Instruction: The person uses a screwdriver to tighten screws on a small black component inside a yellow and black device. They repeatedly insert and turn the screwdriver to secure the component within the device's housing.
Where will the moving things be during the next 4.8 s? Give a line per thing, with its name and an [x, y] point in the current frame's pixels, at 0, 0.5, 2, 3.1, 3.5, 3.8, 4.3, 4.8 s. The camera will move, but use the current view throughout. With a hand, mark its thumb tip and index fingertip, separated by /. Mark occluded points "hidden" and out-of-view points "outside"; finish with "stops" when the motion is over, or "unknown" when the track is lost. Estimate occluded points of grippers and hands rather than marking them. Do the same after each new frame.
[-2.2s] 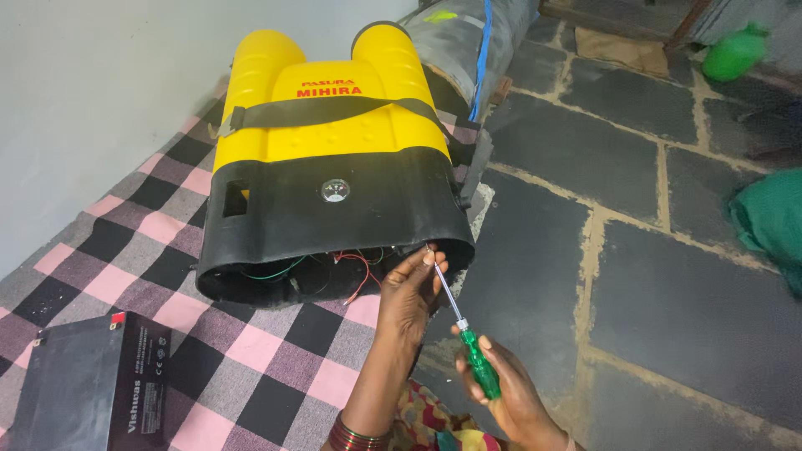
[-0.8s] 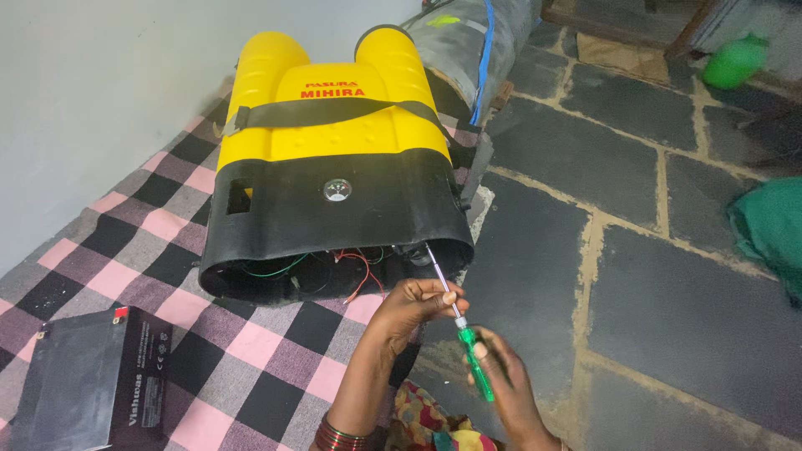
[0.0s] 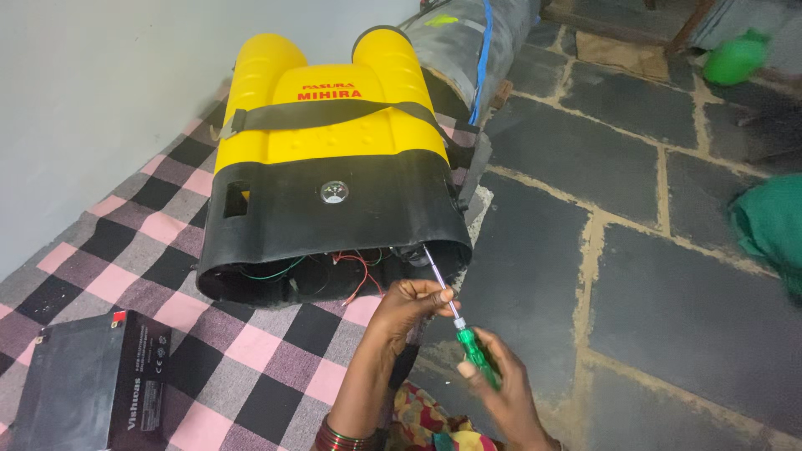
left hand: [449, 293]/[451, 294] [452, 297]/[459, 300] [452, 296]/[458, 297] [456, 301]/[468, 303] [456, 296]/[462, 304] stops
right hand: [476, 355]/[471, 338] [485, 342]/[454, 347] [470, 358]/[457, 340] [482, 343]/[448, 341] [464, 359]/[464, 342] [481, 346]/[446, 340] [468, 357]/[455, 342] [467, 360]/[474, 327]

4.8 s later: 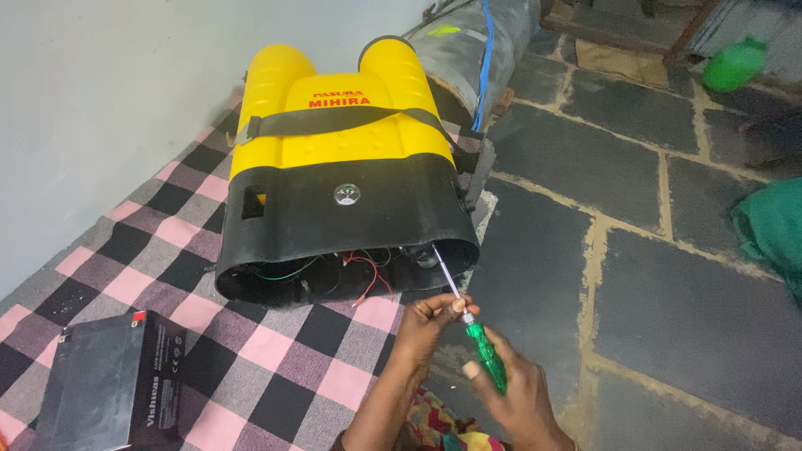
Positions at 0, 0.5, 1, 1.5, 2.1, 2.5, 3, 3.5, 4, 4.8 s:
green-handled screwdriver: [469, 319] [469, 319] [477, 317] [477, 316] [477, 316] [480, 314] [479, 315] [477, 317] [480, 315] [483, 311]
left hand: [464, 303]/[470, 301] [425, 268]/[384, 252] [432, 262]/[409, 240] [434, 262]/[406, 240] [430, 262]/[403, 240] [436, 260]/[404, 238] stops
right hand: [477, 359]/[483, 327] [476, 363]/[487, 327] [485, 358]/[496, 312] [495, 347]/[500, 309] [493, 336]/[478, 318] [489, 339]/[489, 320] [479, 342]/[490, 309] [487, 336]/[475, 320] [487, 333]/[475, 318] [493, 332]/[488, 312]

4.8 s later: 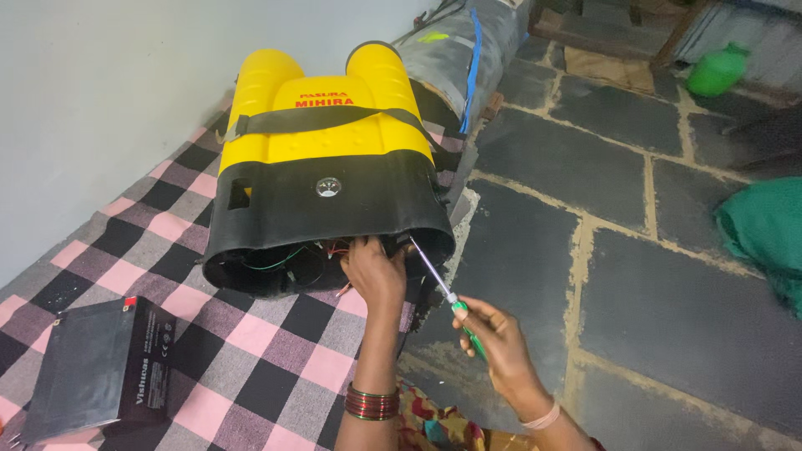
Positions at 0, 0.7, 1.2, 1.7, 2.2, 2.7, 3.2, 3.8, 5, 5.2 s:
right hand: [461, 317]/[458, 299] [455, 317]/[459, 295] [452, 313]/[444, 298] [456, 310]/[440, 301] [446, 315]/[453, 294] [454, 310]/[442, 298] [460, 306]/[435, 305] [448, 314]/[444, 298] [450, 312]/[434, 307] [445, 314]/[436, 300]

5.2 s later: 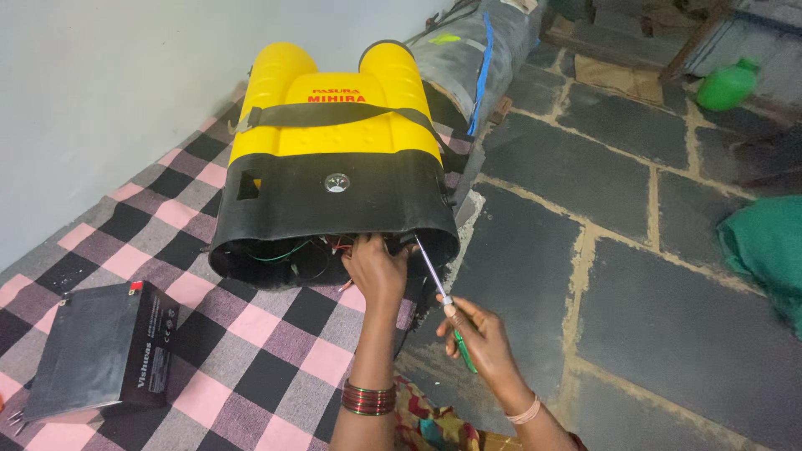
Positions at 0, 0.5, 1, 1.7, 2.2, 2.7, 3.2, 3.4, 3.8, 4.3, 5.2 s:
green-handled screwdriver: [447, 302] [432, 314] [389, 359] [374, 369] [382, 365] [380, 368] [379, 368] [382, 370] [381, 369] [374, 373] [366, 377]
left hand: [415, 249]/[385, 232] [411, 250]/[383, 227] [329, 307]/[329, 288] outside outside outside outside outside outside [65, 446]/[47, 450] [66, 449]/outside
right hand: [449, 311]/[440, 298] [440, 320]/[419, 315] [388, 372]/[383, 356] [371, 380]/[376, 359] [387, 379]/[388, 357] [384, 382]/[385, 361] [386, 382]/[383, 361] [387, 384]/[385, 362] [387, 384]/[386, 361] [380, 388]/[378, 366] [369, 391]/[370, 368]

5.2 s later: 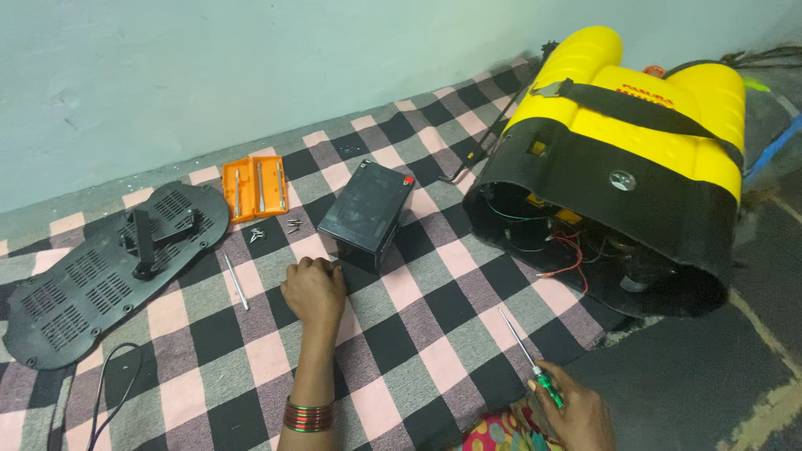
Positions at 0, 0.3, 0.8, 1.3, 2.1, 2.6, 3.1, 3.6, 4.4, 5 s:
green-handled screwdriver: [536, 370] [541, 371] [577, 355] [598, 354] [592, 353] [591, 354] [585, 356] [586, 356] [604, 364] [610, 364]
small silver screw: hidden [322, 263] [445, 266] [558, 269] [557, 279] [556, 281] [556, 284] [561, 286] [625, 293] [629, 289]
left hand: [337, 268]/[328, 268] [329, 252]/[323, 255] [425, 250]/[424, 243] [553, 269]/[558, 264] [555, 277]/[558, 270] [554, 278]/[557, 271] [555, 280]/[559, 273] [557, 281]/[558, 275] [617, 293]/[600, 288] [624, 289]/[605, 288]
right hand: [537, 384]/[541, 365] [540, 383]/[545, 363] [574, 375]/[586, 351] [596, 374]/[607, 355] [592, 373]/[599, 352] [591, 373]/[599, 353] [585, 375]/[590, 352] [585, 375]/[591, 350] [598, 375]/[594, 354] [607, 372]/[600, 355]

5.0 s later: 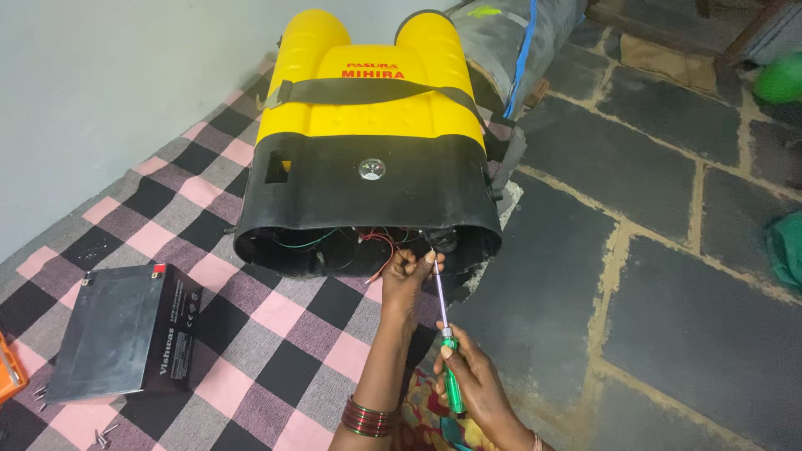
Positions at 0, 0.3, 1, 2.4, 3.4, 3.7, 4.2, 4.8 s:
green-handled screwdriver: [447, 332] [448, 331] [449, 330] [456, 322] [458, 317] [457, 319] [451, 319] [449, 319]
left hand: [430, 254]/[415, 261] [432, 254]/[416, 260] [432, 254]/[418, 262] [433, 262]/[421, 245] [443, 270]/[447, 261] [445, 271]/[444, 266] [442, 274]/[451, 275] [439, 281]/[453, 282]
right hand: [445, 345]/[440, 325] [445, 346]/[440, 324] [445, 345]/[440, 324] [459, 333]/[446, 316] [472, 328]/[443, 315] [450, 342]/[452, 313] [460, 335]/[438, 323] [456, 339]/[439, 321]

